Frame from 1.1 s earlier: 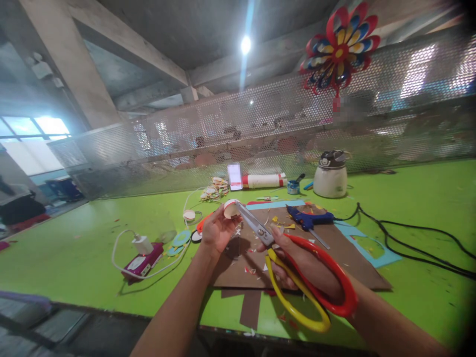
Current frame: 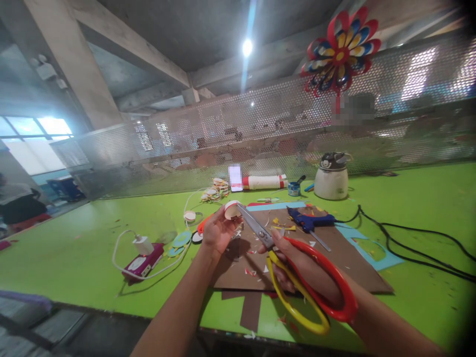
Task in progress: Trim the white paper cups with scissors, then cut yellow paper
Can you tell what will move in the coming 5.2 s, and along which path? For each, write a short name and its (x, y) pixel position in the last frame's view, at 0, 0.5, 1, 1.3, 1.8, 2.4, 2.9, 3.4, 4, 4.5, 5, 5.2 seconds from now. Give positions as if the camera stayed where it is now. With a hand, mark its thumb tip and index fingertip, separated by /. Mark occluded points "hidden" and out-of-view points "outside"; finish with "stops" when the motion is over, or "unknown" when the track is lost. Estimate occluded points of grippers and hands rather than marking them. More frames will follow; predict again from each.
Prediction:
left hand: (225, 205)/(232, 205) (225, 205)/(232, 206) (225, 205)/(232, 207) (226, 205)/(232, 206) (226, 206)/(233, 205) (227, 205)/(235, 205) (228, 204)/(237, 205) (223, 203)/(229, 202) (236, 212)/(233, 194) (239, 214)/(233, 194) stops
right hand: (272, 232)/(265, 258) (272, 235)/(266, 260) (273, 234)/(264, 259) (270, 237)/(271, 265) (271, 237)/(265, 259) (271, 234)/(281, 269) (272, 234)/(279, 270) (271, 238)/(270, 266) (261, 257)/(263, 260) (266, 261)/(266, 246) (271, 264)/(268, 244) (270, 266)/(267, 247)

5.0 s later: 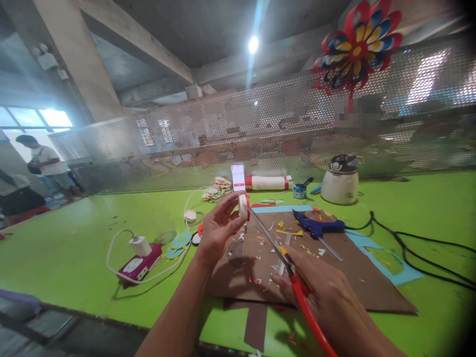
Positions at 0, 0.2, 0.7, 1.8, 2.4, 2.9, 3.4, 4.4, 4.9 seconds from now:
scissors with red and yellow handles: (295, 283) (295, 283) (297, 284) (302, 281) (309, 282) (312, 283) (308, 286) stops
small shallow white paper cup with red rim: (244, 207) (244, 208) (245, 209) (246, 211) (243, 212) (238, 211) (233, 217) (236, 220) (237, 219)
left hand: (246, 220)/(239, 196) (247, 219)/(240, 195) (248, 220)/(243, 196) (249, 221)/(245, 199) (246, 221)/(241, 201) (232, 207)/(241, 206) (228, 204)/(241, 211) (231, 208)/(239, 215) (232, 209)/(239, 218)
right hand: (281, 276)/(277, 253) (279, 278)/(275, 256) (282, 276)/(275, 259) (295, 282)/(288, 283) (287, 275)/(291, 288) (292, 280)/(314, 320) (295, 287)/(275, 290) (290, 286)/(298, 314) (286, 284)/(295, 309)

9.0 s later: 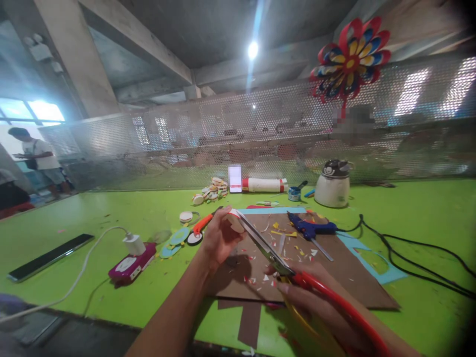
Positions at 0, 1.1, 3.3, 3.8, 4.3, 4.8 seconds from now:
left hand: (232, 211)/(235, 219) (232, 209)/(236, 218) (233, 208)/(235, 218) (233, 210)/(243, 215) stops
right hand: (278, 286)/(267, 284) (277, 288)/(272, 293) (285, 289)/(274, 287) (279, 294)/(277, 301) (273, 284)/(263, 280) (275, 286)/(261, 281)

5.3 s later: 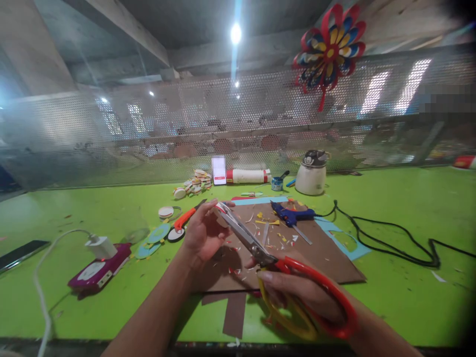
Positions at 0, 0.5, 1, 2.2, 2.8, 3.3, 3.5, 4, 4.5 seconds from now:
left hand: (219, 201)/(231, 204) (217, 202)/(228, 206) (216, 202)/(225, 206) (217, 202)/(221, 209) (218, 201)/(223, 209) (218, 201)/(223, 209) (219, 201)/(223, 209) (217, 200)/(230, 202) (220, 202)/(225, 207)
right hand: (262, 275)/(250, 273) (261, 273)/(260, 285) (259, 274)/(255, 281) (263, 284)/(267, 293) (261, 282)/(254, 284) (260, 279)/(250, 280) (259, 277)/(249, 276) (260, 275)/(251, 276) (259, 277)/(260, 288)

